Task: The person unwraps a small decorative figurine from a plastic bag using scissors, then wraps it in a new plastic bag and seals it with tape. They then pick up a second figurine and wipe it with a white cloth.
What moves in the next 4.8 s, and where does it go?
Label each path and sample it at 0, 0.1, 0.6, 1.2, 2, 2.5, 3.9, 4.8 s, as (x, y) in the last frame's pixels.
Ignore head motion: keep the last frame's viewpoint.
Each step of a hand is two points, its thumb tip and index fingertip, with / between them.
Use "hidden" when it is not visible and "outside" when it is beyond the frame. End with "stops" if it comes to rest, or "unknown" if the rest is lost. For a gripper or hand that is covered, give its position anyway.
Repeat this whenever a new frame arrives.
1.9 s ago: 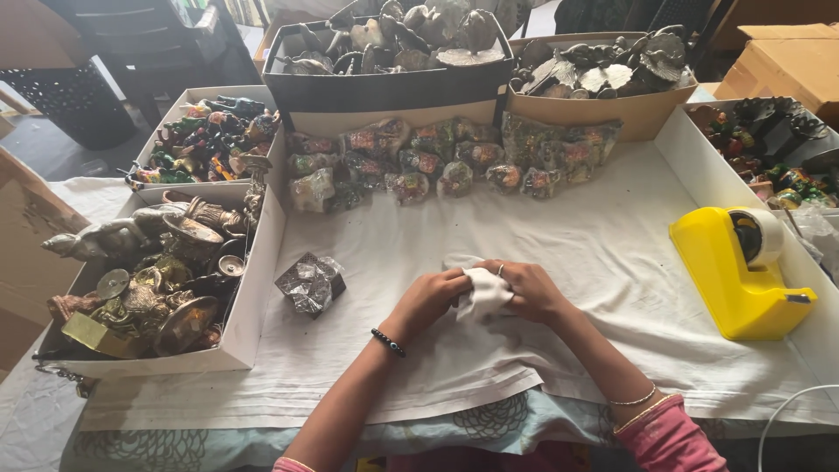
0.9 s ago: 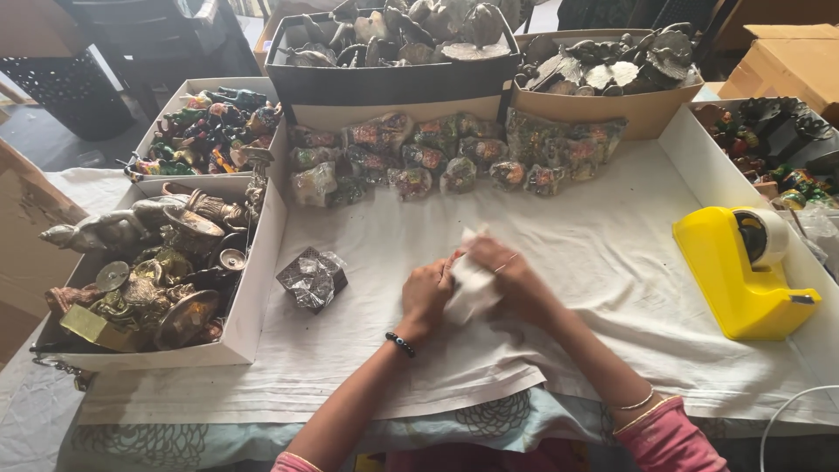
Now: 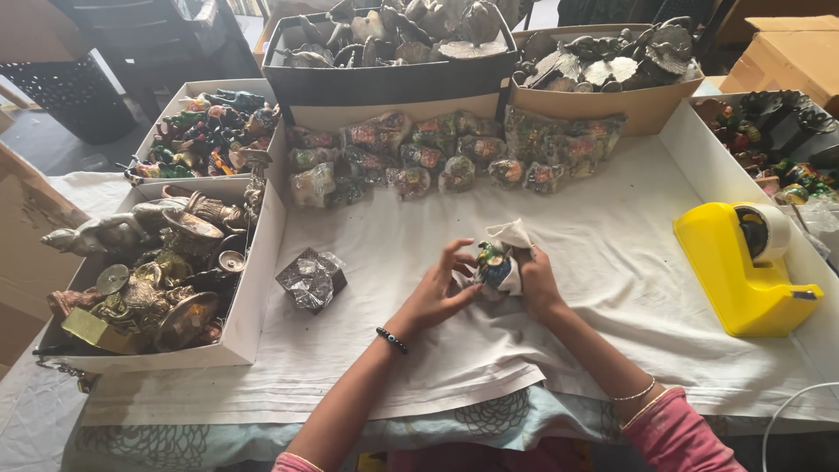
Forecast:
white cloth: (511, 243) (511, 244) (500, 258) (500, 262) (522, 250) (556, 230) (510, 247) (498, 249)
green and blue painted figurine: (493, 266) (494, 269) (486, 279) (484, 283) (504, 285) (482, 274) (489, 283) (484, 270)
left hand: (482, 285)/(476, 249) (489, 295)/(489, 250) (481, 296)/(482, 260) (483, 304)/(483, 265) (503, 311)/(488, 275) (471, 263)/(462, 279) (496, 304)/(486, 258) (480, 274)/(475, 268)
right hand: (516, 243)/(503, 237) (514, 246)/(498, 246) (504, 251)/(491, 248) (508, 260)/(493, 249) (526, 238)/(512, 239) (581, 222)/(581, 209) (512, 243)/(516, 264) (497, 259)/(503, 258)

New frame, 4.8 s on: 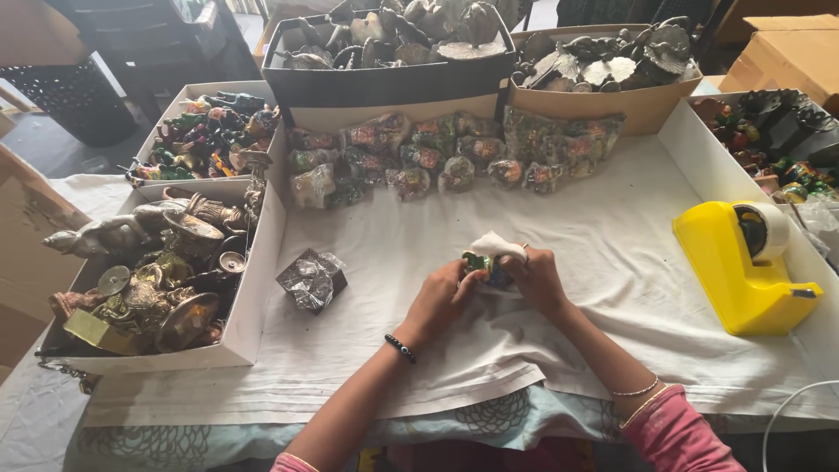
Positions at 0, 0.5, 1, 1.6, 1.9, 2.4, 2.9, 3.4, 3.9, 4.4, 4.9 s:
white cloth: (497, 248) (506, 256) (521, 237) (461, 271) (481, 261) (490, 247) (497, 236) (492, 240) (483, 253) (495, 260) (521, 222)
green and blue painted figurine: (484, 269) (500, 273) (474, 261) (470, 263) (468, 264) (484, 285) (487, 279) (483, 280) (476, 281) (489, 287) (486, 282)
left hand: (479, 273)/(475, 267) (486, 289)/(472, 255) (456, 254)/(457, 262) (452, 254)/(453, 281) (478, 272)/(462, 255) (465, 260)/(458, 277) (468, 260)/(459, 276) (465, 260)/(460, 269) (462, 259)/(455, 269) (482, 278)/(469, 273) (472, 267)/(471, 266)
right hand: (497, 258)/(502, 256) (517, 238)/(515, 271) (532, 226)/(520, 255) (490, 286)/(468, 244) (481, 287)/(479, 229) (490, 256)/(488, 272) (508, 238)/(508, 270) (497, 250)/(502, 257) (498, 271)/(491, 269) (498, 258)/(488, 256) (545, 226)/(533, 221)

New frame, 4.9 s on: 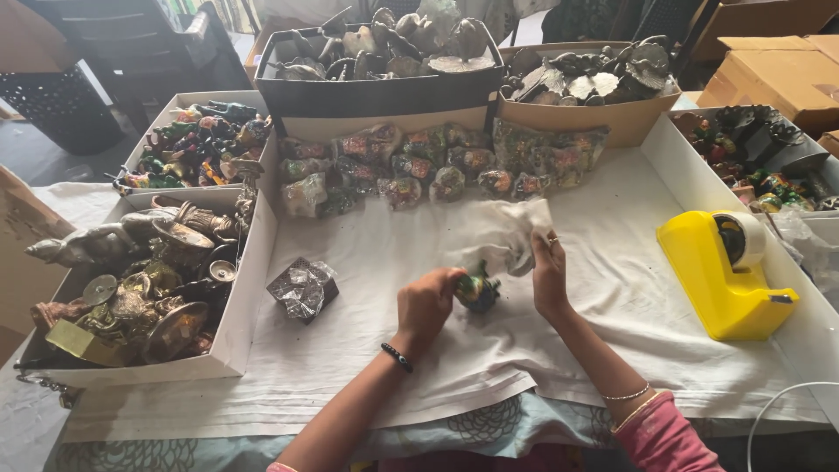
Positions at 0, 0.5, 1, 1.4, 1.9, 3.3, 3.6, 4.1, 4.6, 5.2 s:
white cloth: (509, 231) (444, 278) (460, 281) (486, 262) (509, 250) (470, 272) (501, 272) (459, 279) (490, 250) (505, 256)
green and blue painted figurine: (476, 290) (473, 285) (470, 280) (467, 276) (478, 274) (466, 290) (478, 280) (448, 294) (482, 277) (484, 285)
left hand: (461, 275)/(461, 275) (430, 275)/(433, 274) (448, 269)/(449, 278) (470, 282)/(452, 260) (461, 277)/(457, 265) (459, 285)/(456, 273) (468, 286)/(463, 273) (452, 286)/(447, 265) (480, 305)/(478, 271) (486, 316)/(469, 266)
right hand: (532, 235)/(521, 230) (457, 310)/(451, 272) (470, 288)/(467, 258) (503, 249)/(488, 266) (525, 237)/(516, 244) (468, 285)/(468, 262) (507, 242)/(506, 261) (463, 314)/(446, 267) (496, 254)/(489, 250) (522, 238)/(521, 254)

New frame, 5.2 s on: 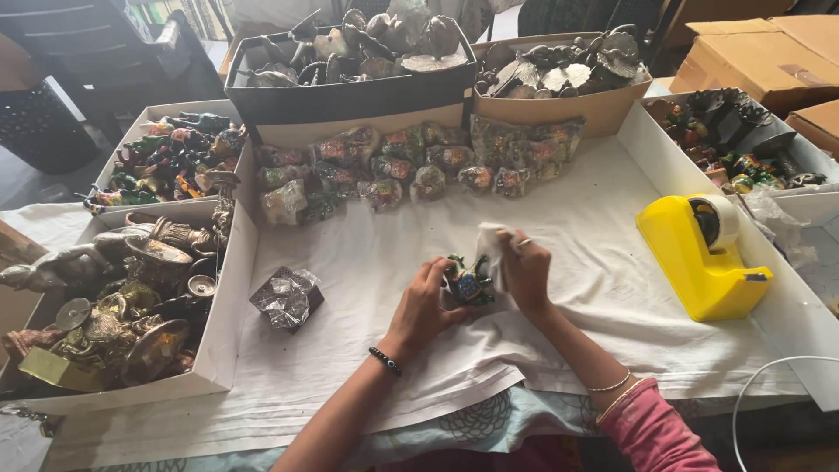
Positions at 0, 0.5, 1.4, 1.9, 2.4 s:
white cloth: (489, 252) (439, 277) (451, 239) (479, 234) (479, 251)
green and blue painted figurine: (468, 282) (461, 280) (448, 278) (476, 267) (469, 281)
left hand: (472, 313)/(452, 264) (461, 300)/(453, 279) (456, 292)/(441, 261) (473, 310)/(455, 252) (459, 301)/(451, 265)
right hand: (504, 233)/(505, 249) (451, 313)/(437, 265) (467, 265)/(471, 246) (479, 248)/(474, 253) (482, 252)/(486, 246)

